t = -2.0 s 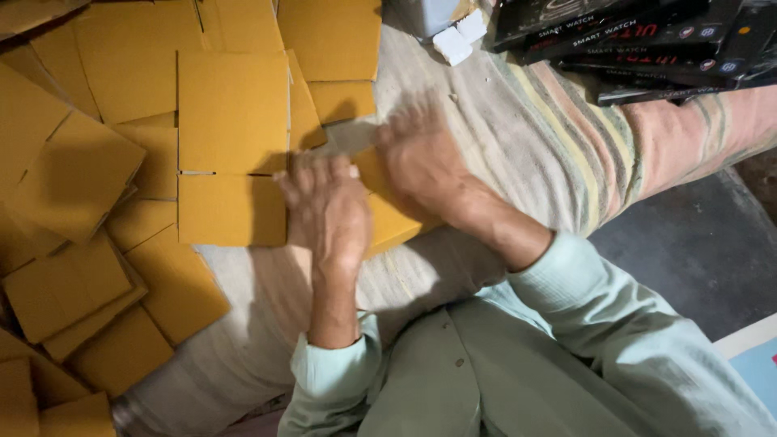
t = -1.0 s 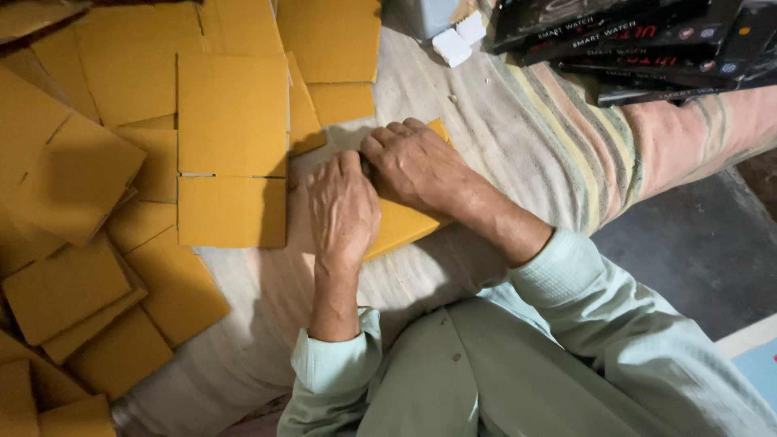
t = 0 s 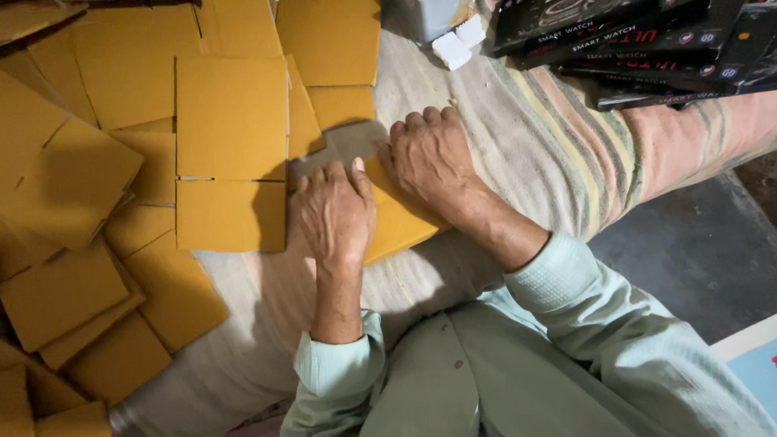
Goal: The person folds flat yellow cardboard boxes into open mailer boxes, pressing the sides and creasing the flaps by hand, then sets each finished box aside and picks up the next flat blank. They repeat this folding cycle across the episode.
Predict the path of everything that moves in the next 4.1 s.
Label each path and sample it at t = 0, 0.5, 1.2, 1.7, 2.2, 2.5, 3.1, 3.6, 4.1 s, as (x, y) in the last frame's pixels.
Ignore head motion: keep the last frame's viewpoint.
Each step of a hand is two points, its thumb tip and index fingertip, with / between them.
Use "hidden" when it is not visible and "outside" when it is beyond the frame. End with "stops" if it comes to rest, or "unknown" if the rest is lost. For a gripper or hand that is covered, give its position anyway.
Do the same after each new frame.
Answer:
left hand: (358, 167)/(346, 177) (358, 173)/(351, 174) (423, 250)/(368, 171) (402, 259)/(362, 180) (394, 245)/(363, 180) (381, 260)/(319, 196) (386, 259)/(326, 192) (390, 244)/(347, 191) (350, 204)/(324, 170)
right hand: (379, 156)/(401, 147) (368, 173)/(380, 160) (383, 180)/(384, 136) (412, 253)/(376, 161) (398, 218)/(378, 170) (443, 206)/(421, 146) (428, 231)/(415, 149) (411, 238)/(410, 155) (412, 183)/(429, 126)

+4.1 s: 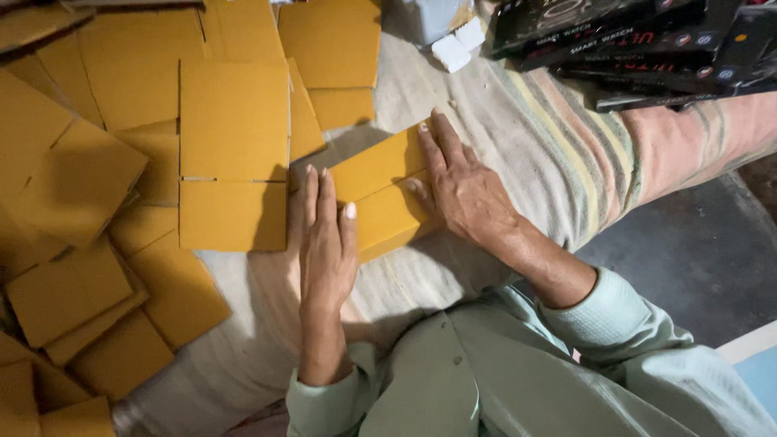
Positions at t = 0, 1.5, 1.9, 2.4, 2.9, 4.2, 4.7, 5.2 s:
left hand: (350, 204)/(324, 171) (358, 165)/(350, 171) (359, 172)/(354, 168) (360, 162)/(354, 165) (361, 165)/(356, 162) (355, 153)/(343, 176) (362, 164)/(348, 152) (403, 260)/(356, 187)
right hand: (412, 184)/(429, 127) (363, 162)/(383, 152) (363, 166)/(375, 154) (364, 163)/(375, 153) (365, 163)/(377, 150) (371, 132)/(408, 142) (372, 234)/(375, 143) (406, 249)/(380, 159)

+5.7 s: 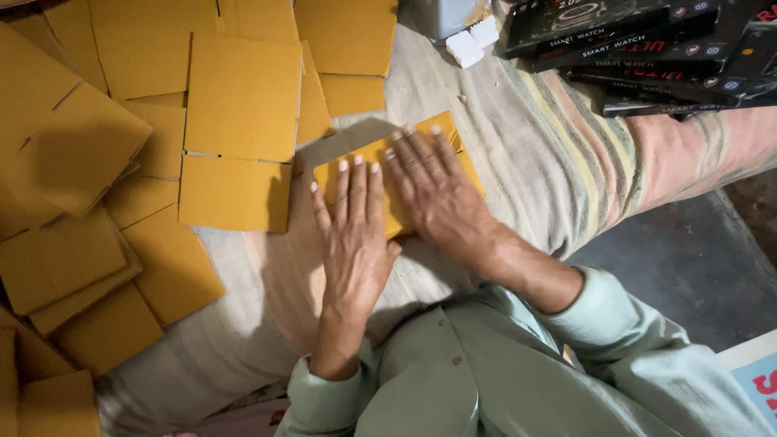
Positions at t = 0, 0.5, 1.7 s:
left hand: (397, 241)/(365, 167) (391, 247)/(337, 174) (332, 191)/(328, 169)
right hand: (410, 204)/(395, 147) (424, 231)/(424, 137) (434, 167)/(455, 121)

